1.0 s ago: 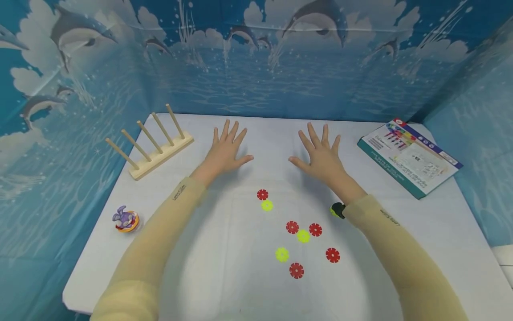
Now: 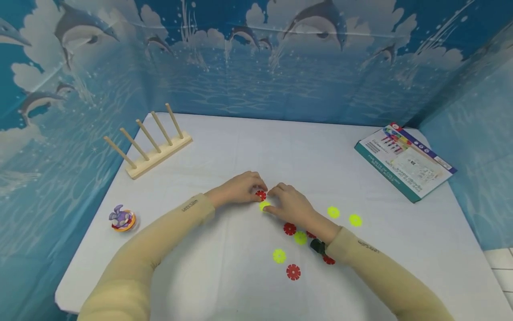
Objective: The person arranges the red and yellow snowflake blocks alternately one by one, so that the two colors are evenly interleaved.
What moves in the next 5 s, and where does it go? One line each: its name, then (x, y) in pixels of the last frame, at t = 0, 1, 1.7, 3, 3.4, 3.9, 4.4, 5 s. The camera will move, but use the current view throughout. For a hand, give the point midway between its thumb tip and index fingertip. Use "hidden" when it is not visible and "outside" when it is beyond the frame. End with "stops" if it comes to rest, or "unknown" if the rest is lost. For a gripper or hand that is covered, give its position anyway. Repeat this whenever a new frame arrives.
red snowflake block: (261, 195) (252, 195) (227, 177) (222, 177) stops
yellow snowflake block: (265, 206) (263, 205) (239, 178) (231, 177) stops
left hand: (271, 196) (261, 196) (237, 177) (232, 175) (237, 174) stops
right hand: (275, 203) (271, 205) (248, 177) (240, 175) (242, 174) (247, 175) (287, 196) (300, 227)

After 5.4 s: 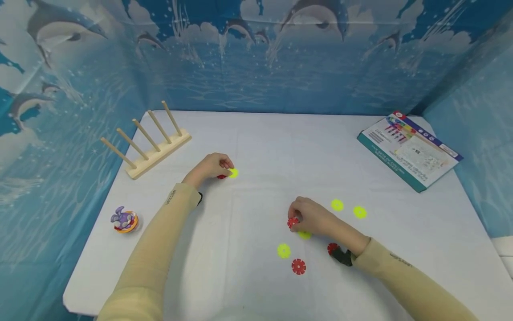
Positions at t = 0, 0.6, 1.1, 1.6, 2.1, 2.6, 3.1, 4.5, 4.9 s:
red snowflake block: (293, 222) (293, 224) (273, 197) (250, 173) (244, 173) stops
right hand: (299, 225) (299, 225) (282, 196) (259, 171) (252, 171) (253, 173) (254, 172) (254, 172) (270, 175)

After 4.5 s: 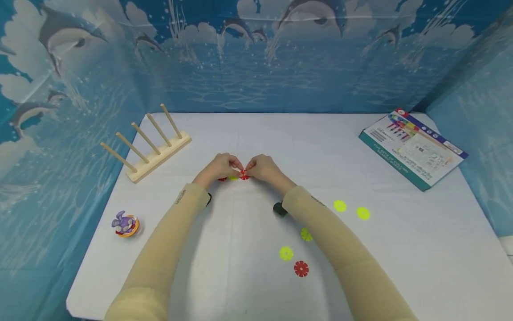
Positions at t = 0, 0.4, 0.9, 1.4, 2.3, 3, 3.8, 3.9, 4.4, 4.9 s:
yellow snowflake block: (306, 235) (306, 235) (306, 235) (306, 235) (307, 233) (298, 222) (263, 172) (262, 172) (258, 172) (255, 173)
right hand: (255, 173) (271, 176) (304, 211) (314, 230) (316, 235) (308, 221) (272, 171) (270, 170) (265, 170) (264, 172)

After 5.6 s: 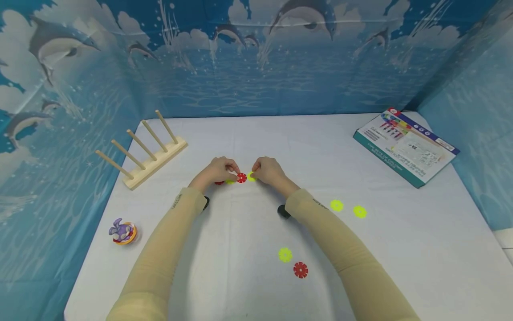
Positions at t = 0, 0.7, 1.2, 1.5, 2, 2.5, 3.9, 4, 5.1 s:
red snowflake block: (316, 227) (316, 227) (316, 227) (316, 227) (316, 227) (316, 227) (319, 227) (319, 227) (271, 176)
left hand: (246, 177) (254, 175) stops
right hand: (261, 174) (261, 174) (262, 173) (265, 170) (300, 193) (322, 220) (322, 231) (322, 231) (277, 174)

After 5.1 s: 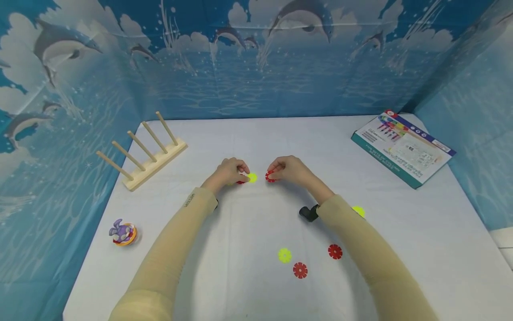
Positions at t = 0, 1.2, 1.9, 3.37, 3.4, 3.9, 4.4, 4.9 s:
left hand: (256, 177) (257, 177) (257, 177) (269, 177) stops
right hand: (277, 175) (270, 174) (271, 175) (278, 177) (279, 178) (289, 223) (288, 252) (289, 257)

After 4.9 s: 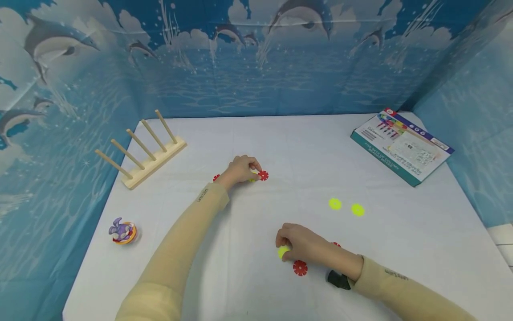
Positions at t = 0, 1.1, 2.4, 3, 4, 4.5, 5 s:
yellow snowflake block: (284, 252) (284, 231) (276, 174) stops
left hand: (268, 175) (268, 175) (269, 176) (269, 176) (268, 175) (275, 173) (279, 175)
right hand: (289, 255) (290, 230) (284, 172) stops

